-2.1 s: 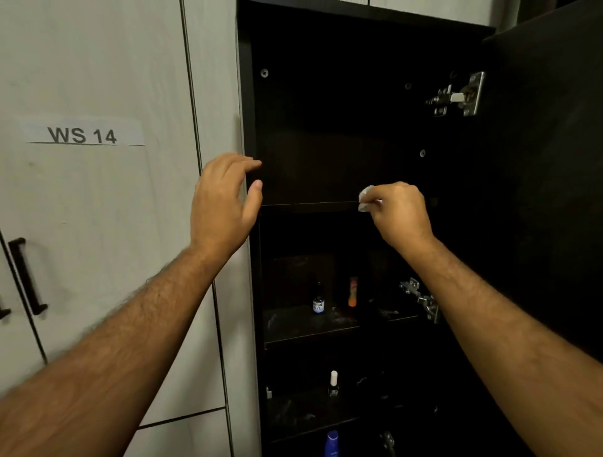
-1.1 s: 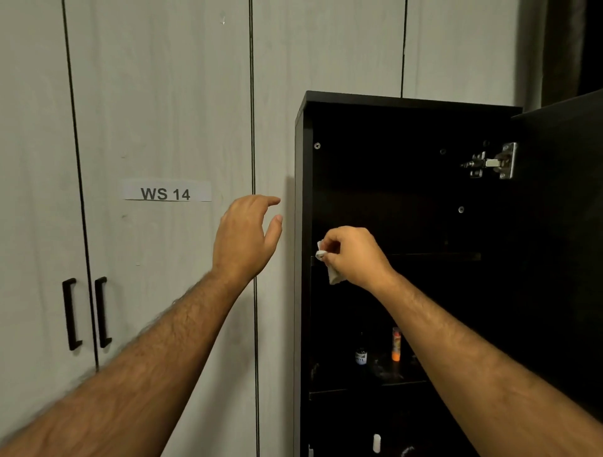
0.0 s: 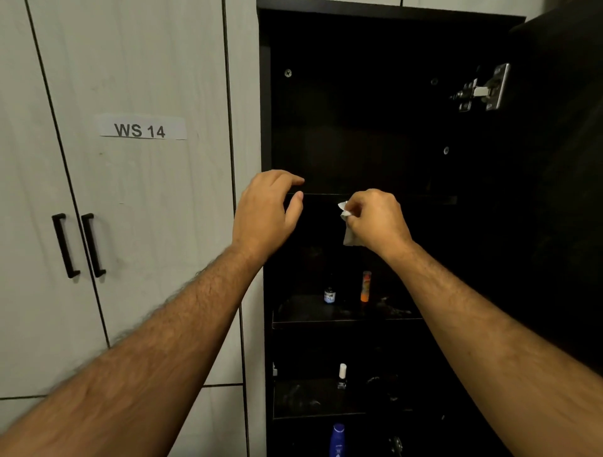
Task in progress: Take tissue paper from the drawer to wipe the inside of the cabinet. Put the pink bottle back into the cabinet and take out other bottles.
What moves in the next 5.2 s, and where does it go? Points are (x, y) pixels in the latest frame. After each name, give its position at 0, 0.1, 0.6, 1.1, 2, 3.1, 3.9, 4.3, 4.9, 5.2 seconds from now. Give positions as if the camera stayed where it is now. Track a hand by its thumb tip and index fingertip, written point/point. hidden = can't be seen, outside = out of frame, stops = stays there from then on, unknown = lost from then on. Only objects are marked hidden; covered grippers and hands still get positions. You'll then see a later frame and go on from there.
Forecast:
white tissue paper: (349, 226) (351, 237) (267, 330) (120, 415) outside outside outside hidden hidden hidden
pink bottle: hidden hidden hidden outside outside outside outside (107, 423) (191, 314) (279, 267)
left hand: (300, 191)/(299, 179) (309, 205)/(308, 192) (233, 315)/(235, 305) (64, 420)/(71, 410) outside outside outside (92, 440)/(99, 426) (180, 321)/(187, 309) (270, 272)/(272, 259)
right hand: (351, 214)/(345, 209) (348, 222)/(345, 216) (269, 315)/(267, 312) (131, 401)/(128, 395) outside outside outside (108, 435)/(114, 420) (194, 326)/(205, 311) (281, 276)/(290, 261)

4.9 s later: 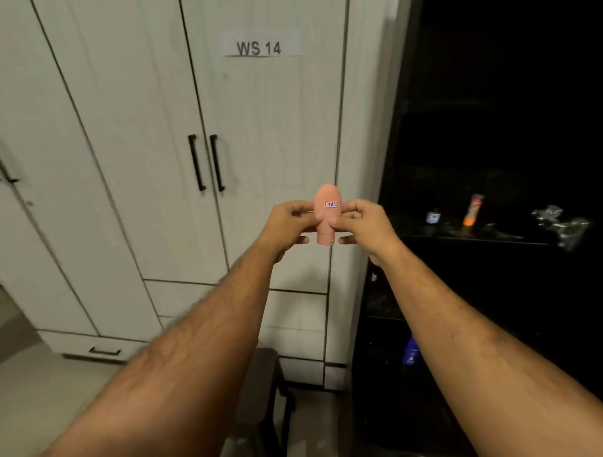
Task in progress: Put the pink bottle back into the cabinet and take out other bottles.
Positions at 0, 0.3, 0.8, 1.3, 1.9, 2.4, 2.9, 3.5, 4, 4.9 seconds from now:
pink bottle: (327, 213) (415, 173) (524, 86) (522, 50) (492, 68) (491, 71) stops
left hand: (321, 216)/(323, 209) (408, 175)/(407, 166) (519, 87)/(515, 72) (518, 50)/(514, 36) (487, 67)/(483, 60) (485, 70)/(482, 64) (482, 72)/(473, 65) (483, 59)/(473, 44) (491, 95)/(486, 82) (433, 219)/(428, 207)
right hand: (330, 222)/(335, 213) (418, 180)/(424, 168) (525, 99)/(533, 85) (521, 60)/(536, 46) (492, 77)/(504, 66) (492, 81)/(500, 69) (491, 84)/(500, 72) (530, 45)/(535, 39) (530, 87)/(531, 87) (490, 226)/(497, 218)

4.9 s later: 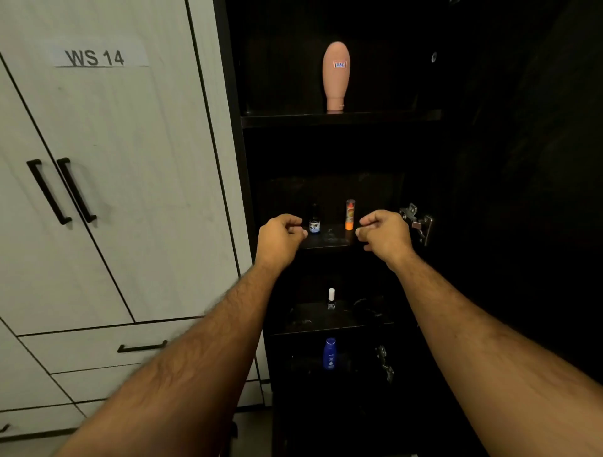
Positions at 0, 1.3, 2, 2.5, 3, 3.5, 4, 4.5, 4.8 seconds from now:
small dark bottle with blue-white label: (315, 221) (309, 218) (205, 284) (107, 342) (98, 386) (137, 428) (150, 438) stops
small orange tube: (350, 215) (341, 214) (250, 280) (159, 326) (150, 371) (171, 414) (170, 415) (172, 421) (169, 421)
left hand: (303, 231)/(299, 218) (314, 223)/(305, 209) (212, 293)/(209, 282) (114, 350)/(111, 342) (99, 394)/(100, 387) (138, 433)/(136, 429) (150, 439)/(147, 437) (145, 435)/(142, 436) (123, 431)/(118, 434)
right hand: (357, 232)/(359, 224) (337, 224)/(339, 217) (248, 289)/(246, 280) (162, 336)/(157, 331) (151, 378)/(148, 371) (167, 426)/(169, 422) (166, 422)/(173, 412) (168, 425)/(176, 416) (166, 418)/(174, 411)

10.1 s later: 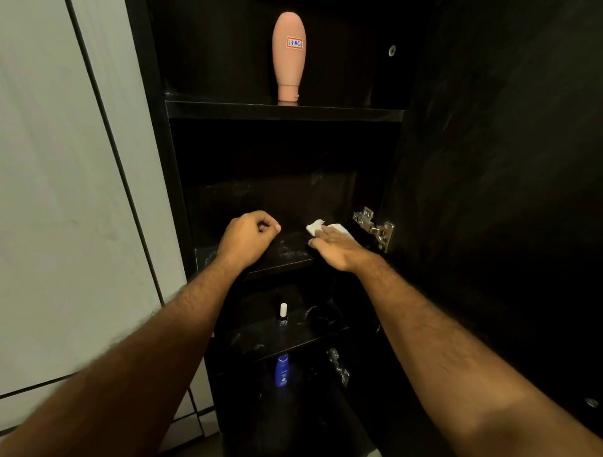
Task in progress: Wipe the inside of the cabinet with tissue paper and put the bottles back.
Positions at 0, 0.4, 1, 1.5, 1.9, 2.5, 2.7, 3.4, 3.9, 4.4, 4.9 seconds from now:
white tissue paper: (323, 228) (330, 223) (324, 231) (306, 235) (311, 233) (311, 232) (314, 226) (272, 238) (257, 249) (263, 255) (264, 239)
left hand: (277, 225)/(277, 226) (273, 230)/(273, 231) (263, 237)/(264, 236) (262, 241)/(262, 236) (268, 267)/(257, 242) (272, 271)/(254, 240) (266, 276)/(247, 245) (262, 290)/(246, 255) (257, 299)/(241, 260) (248, 308)/(230, 265) (234, 304)/(219, 259)
right hand: (312, 242)/(315, 242) (322, 225)/(326, 230) (324, 245)/(318, 241) (302, 257)/(305, 251) (314, 252)/(311, 252) (318, 235)/(321, 234) (312, 232)/(320, 234) (270, 256)/(268, 243) (262, 274)/(254, 251) (277, 283)/(263, 257) (259, 253)/(263, 243)

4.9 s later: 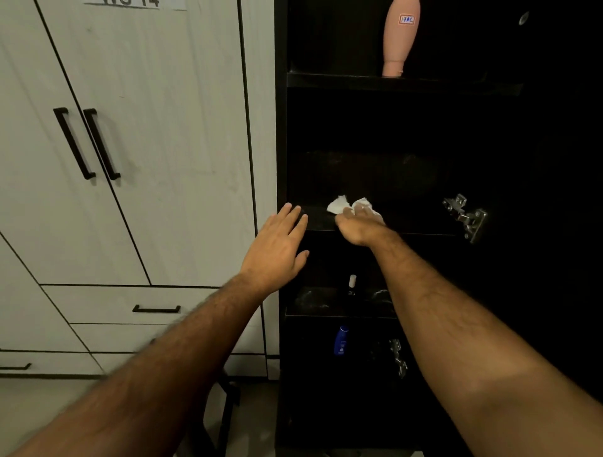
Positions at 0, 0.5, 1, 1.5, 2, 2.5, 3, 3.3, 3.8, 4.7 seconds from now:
white tissue paper: (347, 205) (320, 204) (309, 205) (302, 204) (301, 214) (313, 211) (305, 226) (292, 223) (317, 227) (433, 212)
left hand: (309, 247)/(305, 208) (278, 256)/(280, 219) (262, 256)/(265, 221) (268, 250)/(272, 218) (274, 252)/(274, 222) (278, 248)/(275, 216) (276, 250)/(272, 218) (276, 251)/(272, 220) (287, 262)/(281, 229) (362, 234)/(359, 203)
right hand: (339, 216)/(346, 210) (319, 209)/(326, 213) (296, 215)/(304, 207) (303, 216)/(297, 211) (310, 219)/(297, 219) (319, 220)/(310, 224) (307, 233)/(304, 225) (288, 230)/(289, 220) (318, 238)/(312, 221) (436, 233)/(425, 226)

